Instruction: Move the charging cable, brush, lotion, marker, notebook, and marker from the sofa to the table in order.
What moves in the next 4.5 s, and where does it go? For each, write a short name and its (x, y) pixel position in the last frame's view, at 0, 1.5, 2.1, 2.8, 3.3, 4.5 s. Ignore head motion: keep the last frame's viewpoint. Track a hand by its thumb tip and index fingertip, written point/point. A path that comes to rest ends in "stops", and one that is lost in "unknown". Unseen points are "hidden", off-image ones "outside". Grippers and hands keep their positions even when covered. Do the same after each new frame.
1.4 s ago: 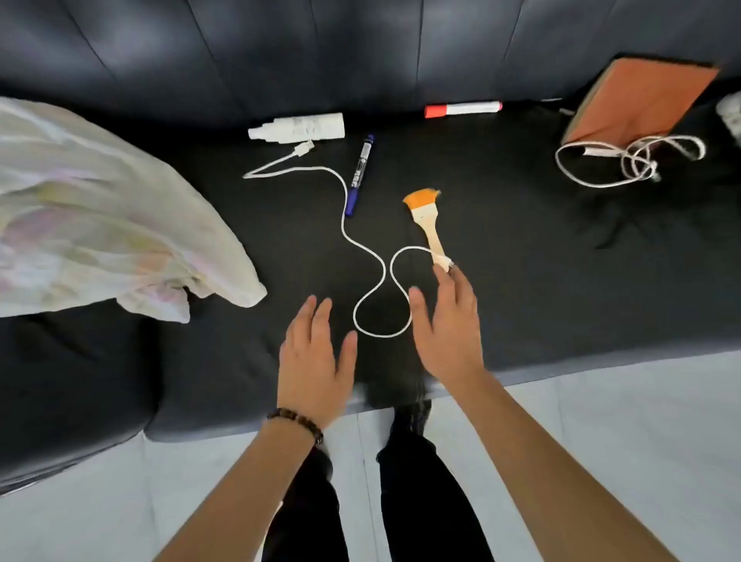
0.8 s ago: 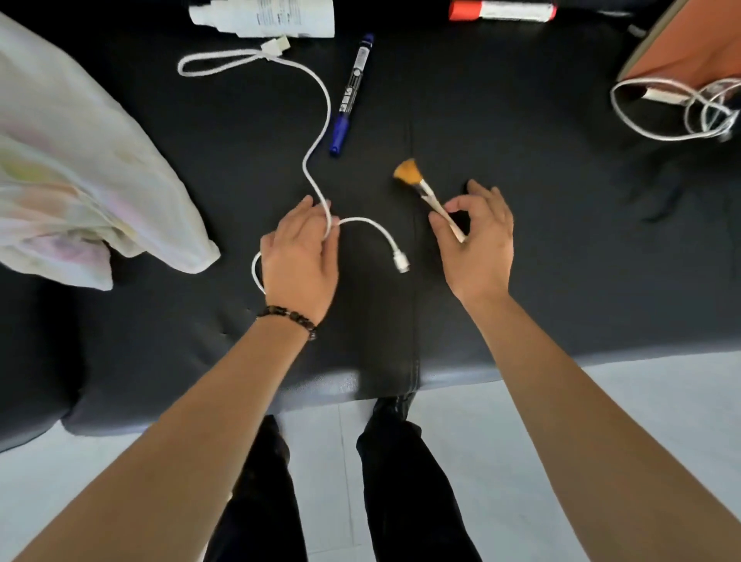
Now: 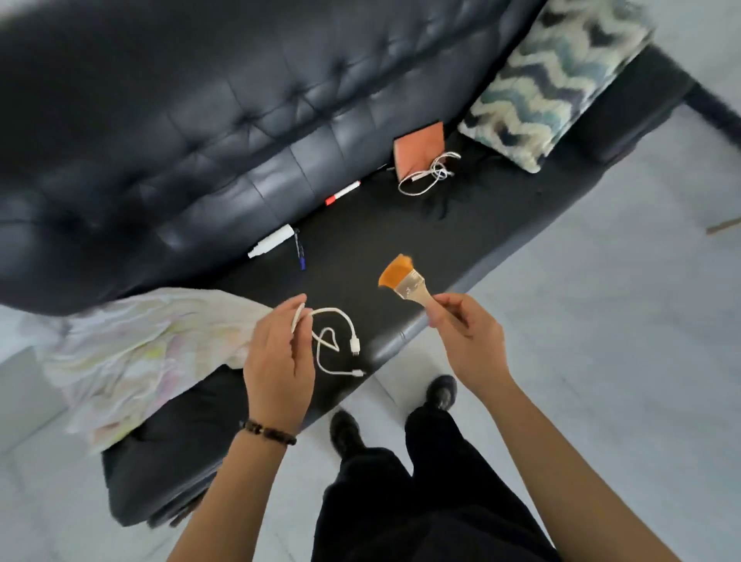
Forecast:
thin white charging cable: (324, 336) outside outside outside outside outside
wooden brush with orange bristles: (415, 290) outside outside outside outside outside
left hand: (305, 316)/(304, 302) outside outside outside outside outside
right hand: (433, 306)/(429, 304) outside outside outside outside outside

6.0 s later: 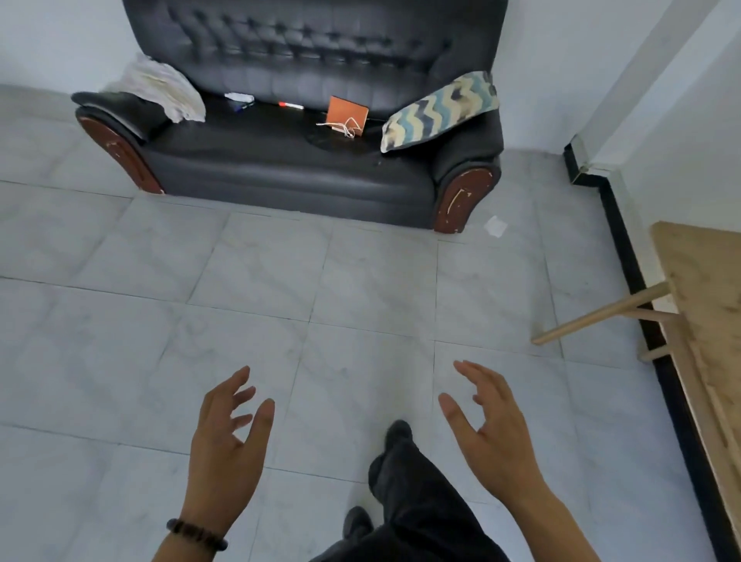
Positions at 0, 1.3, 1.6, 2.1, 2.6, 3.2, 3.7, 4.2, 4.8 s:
white lotion bottle: (240, 97) (240, 97) (240, 97) (240, 97) (242, 96) (236, 98) (183, 40) outside (197, 16)
blue marker: (242, 108) (242, 108) (242, 108) (242, 108) (246, 106) (250, 118) (233, 71) (175, 12) (175, 118)
left hand: (272, 403)/(258, 370) (126, 32)/(117, 21) (143, 12)/(135, 6) (184, 44)/(182, 36) (240, 99)/(240, 93) (233, 98)/(230, 97) (180, 33)/(178, 40) outside (180, 16)/(197, 9)
right hand: (444, 397)/(454, 363) (213, 35)/(222, 25) (214, 25)/(223, 19) (224, 54)/(230, 49) (237, 97)/(253, 97) (244, 112)/(251, 111) (223, 61)/(234, 59) (160, 4)/outside (154, 97)/(159, 96)

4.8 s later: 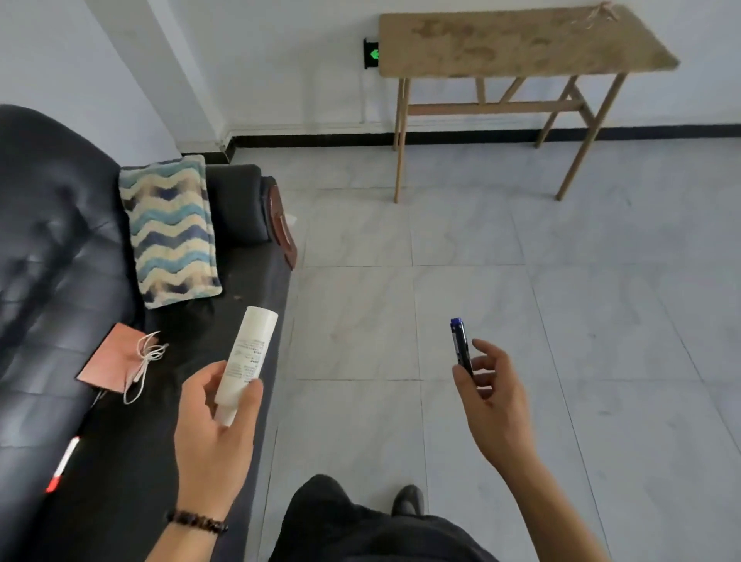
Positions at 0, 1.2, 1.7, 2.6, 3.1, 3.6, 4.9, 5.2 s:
white lotion bottle: (245, 363) (553, 31) outside outside outside outside hidden hidden
blue marker: (462, 350) (639, 81) (628, 18) (607, 10) (599, 18) (599, 20) hidden hidden
left hand: (260, 384)/(232, 363) (555, 37)/(544, 32) (561, 5)/(552, 2) outside outside outside (605, 20)/(588, 20) (639, 79)/(640, 70)
right hand: (459, 369)/(471, 344) (636, 77)/(651, 68) (626, 15)/(637, 3) (611, 6)/(611, 5) (604, 13)/(602, 13) (606, 14)/(605, 16) (603, 5)/outside (598, 45)/(585, 28)

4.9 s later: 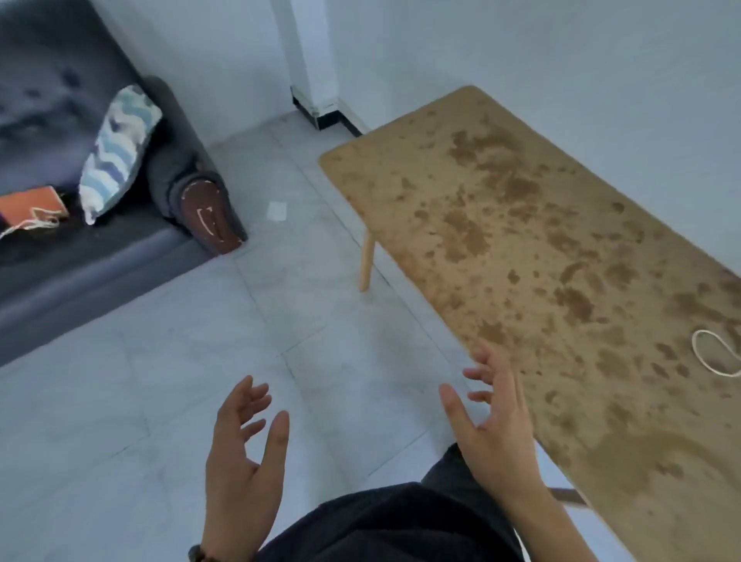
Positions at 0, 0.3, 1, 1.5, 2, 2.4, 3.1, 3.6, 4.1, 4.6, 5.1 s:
orange-brown notebook: (31, 206) (31, 206) (31, 206) (31, 206) (31, 206) (31, 206) (45, 202) outside outside outside outside
coiled white cable: (35, 221) (35, 221) (35, 221) (35, 221) (35, 221) (35, 221) (42, 223) outside outside outside outside
left hand: (284, 418)/(256, 379) outside outside outside outside outside (25, 204)/(19, 206) outside outside outside outside
right hand: (443, 393)/(471, 352) (202, 431)/(198, 383) outside outside outside outside (32, 227)/(50, 226) outside outside outside outside

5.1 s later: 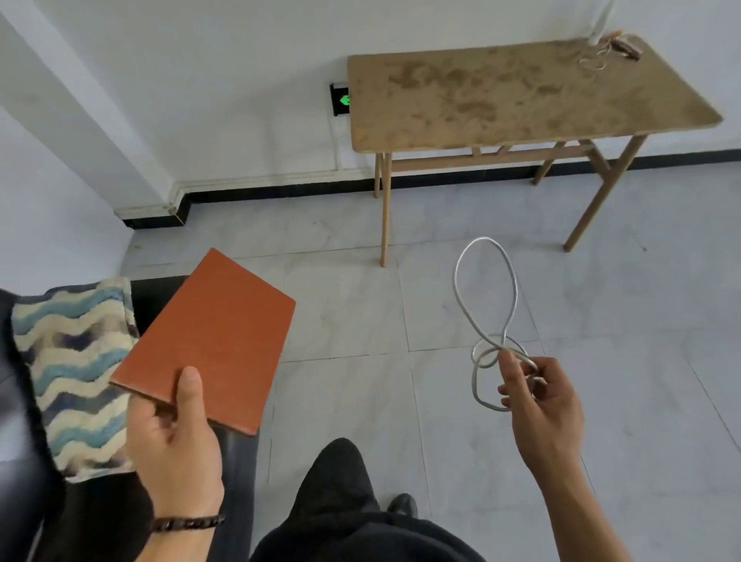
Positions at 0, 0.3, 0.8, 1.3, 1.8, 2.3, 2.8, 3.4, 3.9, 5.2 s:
orange-brown notebook: (211, 342) (330, 251) (493, 95) (521, 62) (534, 73) (532, 105) (539, 84) (531, 85) (531, 85) hidden
coiled white cable: (494, 334) (561, 236) (707, 122) (709, 18) (661, 16) (613, 62) (609, 63) (609, 63) hidden hidden
left hand: (181, 372)/(171, 356) (351, 226)/(347, 217) (552, 34)/(545, 37) outside (588, 8)/(581, 3) (585, 55)/(577, 65) (590, 25)/(591, 28) (638, 41)/(640, 25) (721, 127)/(731, 113) outside
right hand: (502, 352)/(509, 373) (571, 238)/(574, 258) (724, 112)/(712, 134) outside/(724, 25) outside/(673, 17) (631, 47)/(624, 52) (647, 10)/(646, 13) (694, 13)/(677, 20) (675, 30)/(637, 34) (271, 359)/(226, 350)

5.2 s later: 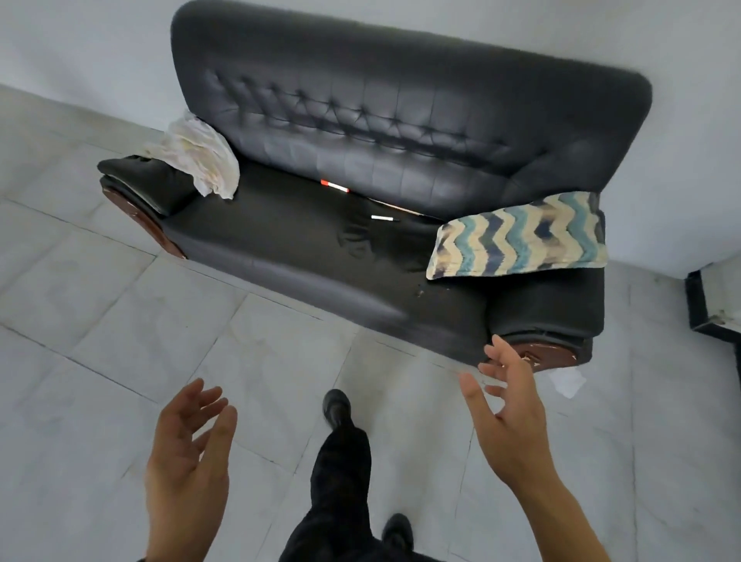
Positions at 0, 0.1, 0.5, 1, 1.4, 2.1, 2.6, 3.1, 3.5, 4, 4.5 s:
white marker with red cap: (335, 185) (335, 185) (335, 185) (335, 185) (335, 185) (335, 189) (328, 202) (327, 63) (279, 5) (301, 66) (348, 244)
white marker with black cap: (382, 218) (382, 218) (382, 218) (382, 218) (382, 218) (375, 229) (364, 224) (391, 118) (366, 92) (267, 243) outside
left hand: (229, 411)/(209, 381) (242, 357)/(223, 332) (268, 161)/(259, 141) (291, 93)/(285, 76) (310, 140)/(309, 129) (340, 191)/(331, 187) (329, 203)/(328, 208) (326, 72)/(330, 70) (279, 17)/(280, 6) (296, 82)/(301, 66) (336, 263)/(341, 245)
right hand: (463, 376)/(488, 338) (440, 328)/(465, 297) (400, 170)/(423, 158) (377, 122)/(396, 114) (361, 153)/(376, 152) (373, 229)/(377, 224) (360, 216)/(365, 220) (385, 106)/(392, 103) (350, 72)/(371, 70) (260, 214)/(275, 233) outside

